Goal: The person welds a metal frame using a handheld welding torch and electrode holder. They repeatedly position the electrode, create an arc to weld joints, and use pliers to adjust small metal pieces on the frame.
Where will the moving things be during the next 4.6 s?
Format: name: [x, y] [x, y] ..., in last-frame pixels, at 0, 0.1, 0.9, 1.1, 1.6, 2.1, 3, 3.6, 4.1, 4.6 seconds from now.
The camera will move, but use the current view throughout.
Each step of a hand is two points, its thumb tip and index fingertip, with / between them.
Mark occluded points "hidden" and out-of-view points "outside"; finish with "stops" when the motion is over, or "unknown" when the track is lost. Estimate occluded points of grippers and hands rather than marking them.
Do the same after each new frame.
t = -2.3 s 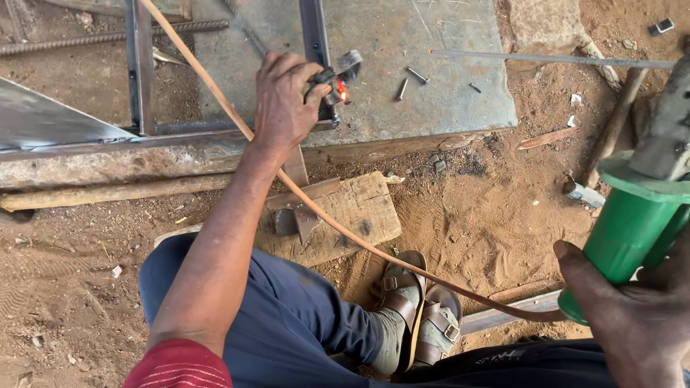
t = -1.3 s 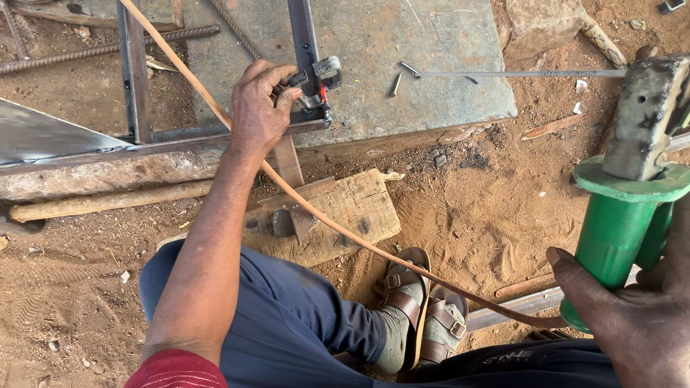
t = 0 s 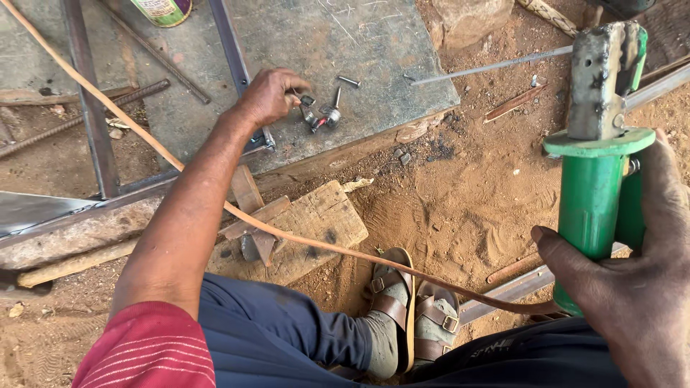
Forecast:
green electrode holder: [595, 178] [589, 190] [657, 275] outside outside [679, 239] [678, 259] outside outside [673, 219]
pink-handled pliers: hidden hidden hidden outside outside [270, 277] [284, 252] [306, 206] [159, 78] [156, 66]
small bent metal bracket: [307, 109] [307, 109] [307, 109] [307, 109] [307, 109] [307, 109] [307, 109] [307, 109] [307, 109] [245, 58]
small bent metal bracket: [330, 119] [330, 119] [330, 119] [330, 119] [330, 119] [330, 119] [330, 119] [330, 119] [330, 119] [283, 75]
left hand: [304, 104]/[311, 93] [301, 105]/[308, 95] outside/[452, 5] outside outside [255, 247]/[296, 222] [300, 310]/[306, 284] [305, 266]/[321, 237] [159, 138]/[168, 128] [166, 106]/[165, 90]
right hand: [532, 232]/[607, 139] [531, 243]/[608, 157] [621, 328]/outside outside [681, 313]/outside [639, 316]/outside [630, 338]/outside [685, 341]/outside [672, 324]/outside [638, 309]/outside

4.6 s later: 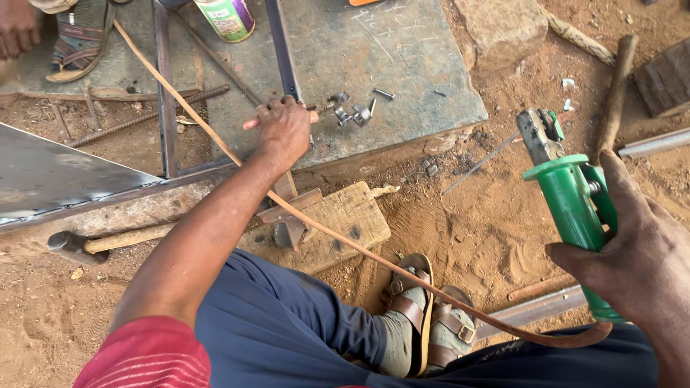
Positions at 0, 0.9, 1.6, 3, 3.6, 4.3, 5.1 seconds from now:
green electrode holder: [570, 207] [387, 146] [336, 115] [351, 109] [351, 107] [349, 106] [348, 99]
pink-handled pliers: [296, 111] [249, 77] [247, 84] stops
small bent metal bracket: [340, 105] [309, 64] [314, 69] [314, 64] [312, 63] stops
small bent metal bracket: [361, 115] [328, 70] [330, 77] [322, 75] [319, 77] [312, 76] [306, 72]
left hand: [294, 132]/[293, 123] [227, 101]/[225, 77] [227, 109]/[226, 75] [259, 95]/[240, 91] [257, 96]/[236, 87] stops
right hand: [551, 253]/[618, 157] [389, 190]/[410, 108] [352, 163]/[348, 83] [362, 163]/[368, 79] [361, 160]/[367, 76] [362, 157]/[369, 76] [363, 154]/[364, 69]

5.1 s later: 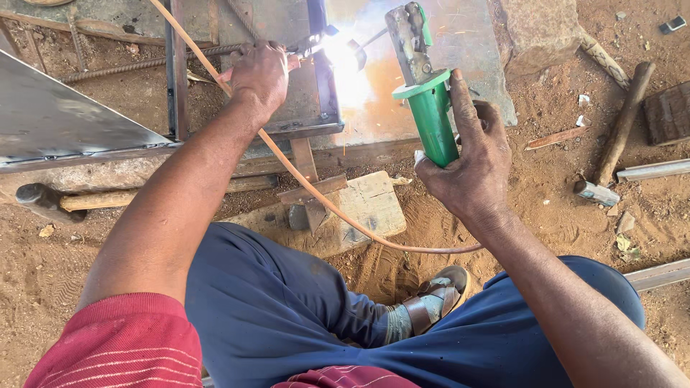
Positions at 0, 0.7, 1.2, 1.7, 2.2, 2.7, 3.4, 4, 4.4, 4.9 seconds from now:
green electrode holder: [428, 100] [451, 96] [440, 110] [418, 104] [410, 99] [412, 96] [413, 95] [410, 94] [408, 95] [405, 97]
pink-handled pliers: [293, 57] [294, 56] [288, 42] [284, 37] stops
small bent metal bracket: [357, 54] [360, 93] stops
left hand: [292, 70]/[266, 51] [270, 77]/[266, 40] [286, 56]/[262, 31] [272, 50]/[251, 33] [267, 48]/[256, 21] [277, 48]/[258, 24] [252, 49]/[258, 20] [280, 46]/[261, 26] [281, 49]/[257, 24] [261, 46]/[259, 23]
right hand: [428, 159]/[460, 74] [447, 151]/[491, 65] [438, 167]/[475, 80] [417, 161]/[447, 74] [411, 154]/[437, 68] [414, 152]/[443, 66] [416, 149]/[441, 64] [412, 150]/[440, 63] [411, 150]/[435, 63] [410, 150]/[432, 63]

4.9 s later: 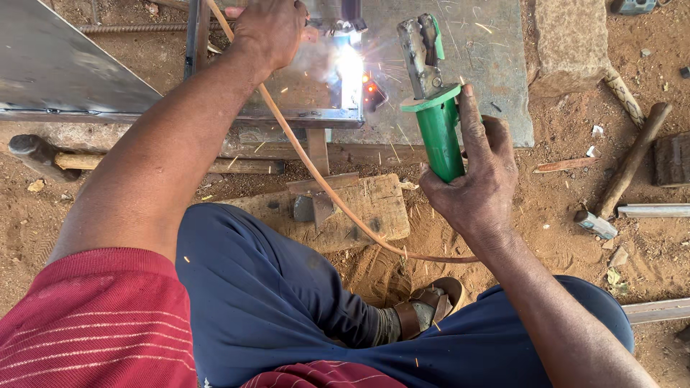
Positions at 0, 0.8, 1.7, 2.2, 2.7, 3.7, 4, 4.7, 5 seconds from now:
green electrode holder: [436, 113] [432, 109] [431, 104] [430, 102] [540, 124] [689, 248] [660, 232] [661, 237] [640, 224]
pink-handled pliers: [310, 28] [311, 26] [312, 23] [311, 22] [314, 37] [330, 70] [322, 13] [309, 52] [365, 129]
small bent metal bracket: [357, 27] [357, 28] [360, 23] [359, 29] [359, 35] [368, 45] [369, 35] outside [396, 9]
left hand: [289, 36]/[292, 12] [303, 37]/[289, 11] [314, 39]/[294, 14] [287, 32]/[295, 21] [320, 45]/[291, 28] [322, 93]/[305, 71] [303, 12]/outside [314, 95]/[302, 73] [372, 158]/[384, 148]
right hand: [431, 166]/[470, 86] [424, 164]/[466, 84] [428, 160]/[466, 77] [427, 162]/[463, 76] [504, 176]/[598, 105] [621, 291]/outside [601, 271]/outside [605, 275]/outside [589, 262]/[688, 196]

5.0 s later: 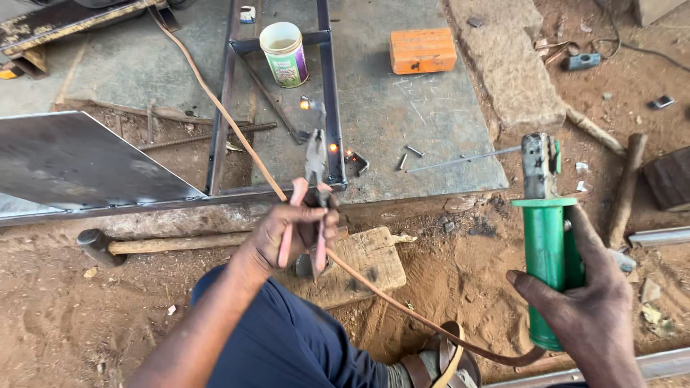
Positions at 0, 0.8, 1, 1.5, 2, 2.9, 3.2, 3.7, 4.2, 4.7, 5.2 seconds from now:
green electrode holder: [544, 237] [507, 222] [472, 210] [418, 206] [404, 200] [406, 207] [407, 208] [407, 210] [447, 188] [607, 207] outside
pink-handled pliers: [313, 192] [340, 206] [348, 201] [339, 197] [334, 196] [333, 194] [330, 199] [332, 198] [336, 204] [378, 223] [459, 222]
small bent metal bracket: [318, 112] [339, 156] [345, 160] [344, 165] [340, 165] [339, 167] [339, 168] [339, 170] [342, 172] [378, 173] [419, 184]
left hand: [319, 212]/[332, 205] [344, 181]/[358, 199] [343, 177]/[362, 195] [322, 174]/[357, 193] [319, 174]/[353, 193] [318, 174]/[348, 185] [314, 176]/[327, 190] [312, 175]/[348, 190] [325, 183]/[347, 196] [390, 212]/[389, 219] [467, 223]/[471, 227]
right hand: [512, 276]/[578, 209] [484, 266]/[547, 192] [463, 256]/[508, 180] [424, 251]/[442, 178] [414, 245]/[426, 174] [416, 248]/[427, 179] [417, 252]/[430, 181] [415, 252]/[427, 182] [437, 233]/[483, 167] [556, 228]/[632, 163] [673, 262]/[669, 252]

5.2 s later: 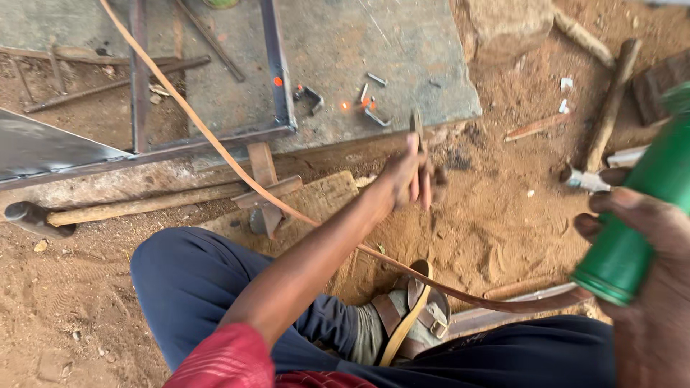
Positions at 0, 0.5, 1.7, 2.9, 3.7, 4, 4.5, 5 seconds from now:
green electrode holder: [647, 199] [637, 251] [495, 300] stops
pink-handled pliers: [418, 162] [364, 257] [539, 345] [591, 305] [595, 296] [596, 292] [604, 290] [561, 289]
small bent metal bracket: [375, 117] [375, 117] [375, 117] [375, 117] [332, 121] [256, 115] [277, 125] [272, 127]
left hand: [426, 162]/[431, 167] [364, 287]/[375, 260] outside/[466, 319] [402, 190]/[391, 197] [339, 129]/[329, 123] [261, 124]/[249, 125] [286, 136]/[277, 136] [363, 164]/[359, 167]
right hand: [622, 198]/[622, 186] [628, 203]/[623, 208] [558, 294]/[526, 280] [579, 342]/[569, 280] [576, 330]/[567, 279] [580, 319]/[572, 274] [584, 313]/[580, 274] [540, 334]/[546, 269]

